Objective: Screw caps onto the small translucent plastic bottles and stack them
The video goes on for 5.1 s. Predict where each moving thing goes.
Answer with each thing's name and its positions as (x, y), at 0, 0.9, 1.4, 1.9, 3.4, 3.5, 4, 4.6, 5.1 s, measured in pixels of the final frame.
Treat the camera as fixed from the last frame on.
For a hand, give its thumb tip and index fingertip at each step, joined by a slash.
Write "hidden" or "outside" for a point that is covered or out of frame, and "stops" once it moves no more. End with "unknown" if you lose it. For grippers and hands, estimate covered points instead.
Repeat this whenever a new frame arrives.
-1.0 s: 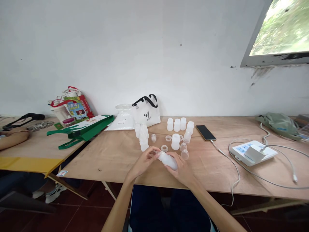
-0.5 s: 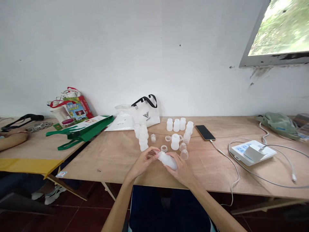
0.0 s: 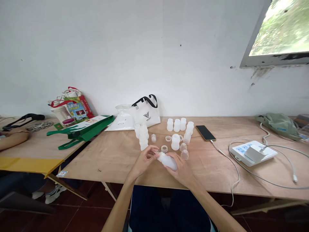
translucent baby bottle with teat: (168, 160) (188, 147) (181, 153) (173, 160) (177, 165) (177, 166) (182, 169) (155, 162) (128, 143)
clear dome cap: (185, 155) (185, 155) hidden hidden (160, 160) (160, 161) (164, 163) (155, 143) (125, 137)
left hand: (160, 154)/(159, 151) (164, 155)/(160, 146) (168, 160)/(167, 152) unknown
right hand: (166, 165)/(165, 156) (185, 147)/(187, 142) (178, 153)/(179, 146) (171, 161)/(171, 153) (172, 172)/(171, 159) (172, 173)/(172, 160) (175, 172)/(174, 163) (166, 172)/(166, 156) (171, 160)/(170, 151)

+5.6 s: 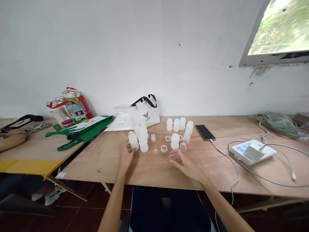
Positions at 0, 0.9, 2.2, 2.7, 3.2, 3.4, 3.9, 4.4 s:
translucent baby bottle with teat: (134, 142) (136, 133) stops
clear dome cap: (131, 136) (136, 127) stops
left hand: (135, 147)/(130, 139) (138, 142)/(138, 139) (168, 161)/(169, 164) (167, 161)/(169, 165) (168, 161)/(169, 165) (168, 161)/(170, 165) (168, 161)/(170, 164) (168, 162)/(172, 159)
right hand: (171, 160)/(171, 156) (170, 161)/(171, 165) (173, 164)/(170, 164) (171, 163)/(170, 164) (172, 164)/(170, 164) stops

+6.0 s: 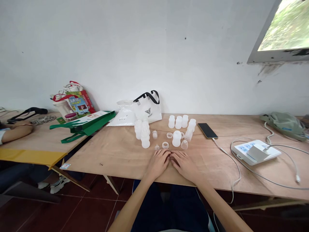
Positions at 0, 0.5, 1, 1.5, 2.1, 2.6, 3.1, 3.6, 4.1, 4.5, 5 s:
translucent screw ring: (166, 145) (166, 145) (166, 145) (166, 145) (166, 145) (165, 150) (169, 155) (170, 156) (174, 152) (171, 155) (171, 155)
clear silicone teat: (157, 148) (157, 148) (157, 148) (157, 148) (158, 148) (158, 149) (160, 149) (162, 149) (171, 157) stops
left hand: (169, 158)/(173, 155) (169, 158)/(173, 155) (169, 158)/(172, 155) (164, 154)/(163, 148) (165, 154)/(165, 143) (165, 154)/(165, 150) (164, 157)/(168, 152) (162, 149)/(164, 147) (172, 155)/(170, 155) (170, 154)/(167, 151) (169, 154)/(168, 151)
right hand: (173, 160)/(169, 158) (173, 161)/(169, 158) (173, 160)/(169, 158) (173, 161)/(169, 158) (173, 160)/(169, 158) (173, 160)/(168, 158) (173, 161)/(167, 155) (172, 159)/(171, 160) (177, 150)/(175, 153) (174, 153)/(170, 154) (173, 153)/(169, 153)

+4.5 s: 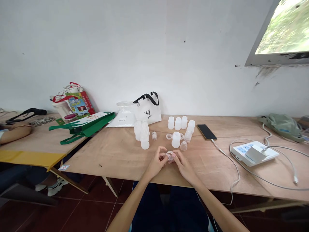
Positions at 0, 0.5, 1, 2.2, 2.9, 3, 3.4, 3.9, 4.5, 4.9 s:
left hand: (169, 155)/(167, 153) (169, 155)/(167, 153) (168, 158)/(165, 159) (169, 153)/(168, 160) (170, 154)/(167, 161) (171, 155)/(168, 161) (171, 156)/(167, 161) (172, 159)/(169, 163) (171, 155)/(171, 161) (172, 158)/(167, 164)
right hand: (173, 154)/(170, 156) (172, 154)/(168, 154) (169, 160)/(165, 155) (171, 156)/(168, 154) (172, 155)/(168, 152) (173, 155)/(168, 152) (171, 158)/(167, 155) stops

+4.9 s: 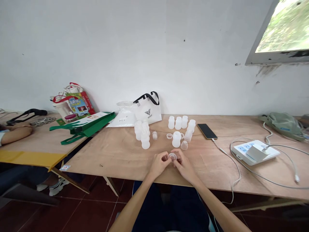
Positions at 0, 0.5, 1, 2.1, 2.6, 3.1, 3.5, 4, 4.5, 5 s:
right hand: (172, 158)/(171, 154) (174, 157)/(173, 155) (172, 157)/(172, 159) (173, 161)/(172, 162) (175, 156)/(172, 154) (175, 156)/(172, 154) (174, 157)/(172, 156) (175, 156)/(172, 155) (174, 158)/(170, 157) (174, 162)/(167, 158)

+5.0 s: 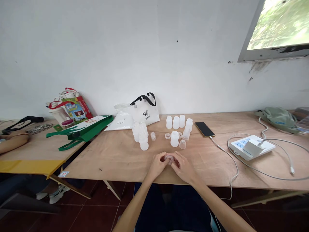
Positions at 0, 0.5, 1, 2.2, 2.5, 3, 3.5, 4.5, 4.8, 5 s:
translucent screw ring: (169, 159) (169, 158) (170, 156) (169, 156) (170, 157) (165, 151) (161, 148) (161, 152) stops
clear silicone teat: (169, 159) (169, 159) (170, 157) (169, 156) (170, 157) (164, 151) (159, 149) (157, 151) (157, 154) (157, 154)
translucent baby bottle body: (175, 139) (175, 139) (175, 139) (174, 139) (173, 140) (176, 144) (169, 156) stops
left hand: (170, 158)/(165, 163) (171, 158)/(165, 163) (170, 153)/(167, 162) (174, 158)/(171, 154) (175, 160)/(172, 154) (169, 152)/(168, 151) (163, 149)/(163, 147) (166, 151)/(161, 153) (166, 159)/(165, 151) (166, 159)/(166, 151)
right hand: (173, 162)/(166, 158) (173, 160)/(167, 159) (172, 157)/(169, 153) (177, 147)/(174, 136) (175, 142)/(175, 138) (175, 146)/(178, 144) (170, 161)/(167, 152) (170, 158)/(167, 150) (169, 159)/(166, 150) (167, 160)/(165, 150)

